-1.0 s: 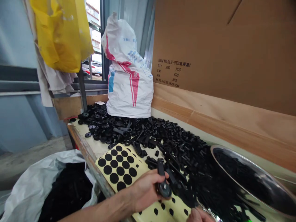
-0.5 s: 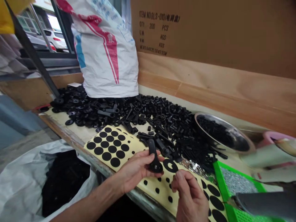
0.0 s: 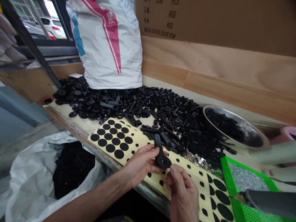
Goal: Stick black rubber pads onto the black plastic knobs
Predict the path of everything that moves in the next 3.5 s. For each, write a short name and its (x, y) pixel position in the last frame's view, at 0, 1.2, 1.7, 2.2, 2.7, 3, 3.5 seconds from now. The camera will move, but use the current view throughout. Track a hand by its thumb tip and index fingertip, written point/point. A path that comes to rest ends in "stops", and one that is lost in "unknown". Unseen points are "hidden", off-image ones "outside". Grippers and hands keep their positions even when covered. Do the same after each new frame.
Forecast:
black plastic knob with lever handle: (160, 152) (159, 149) (159, 149) (158, 148) (154, 150) (149, 150) (109, 155)
black rubber ring pad: (165, 163) (163, 160) (163, 159) (162, 159) (158, 158) (155, 164) (103, 172)
left hand: (160, 149)/(163, 149) (160, 147)/(162, 147) (160, 146)/(162, 147) (161, 149)/(162, 146) (158, 159)/(160, 147) (153, 159)/(155, 148) (100, 158)/(106, 148)
right hand: (172, 166)/(170, 171) (170, 162)/(169, 168) (169, 161)/(168, 167) (168, 161)/(167, 166) (162, 160)/(164, 164) (168, 159)/(177, 155) (154, 169)/(150, 163)

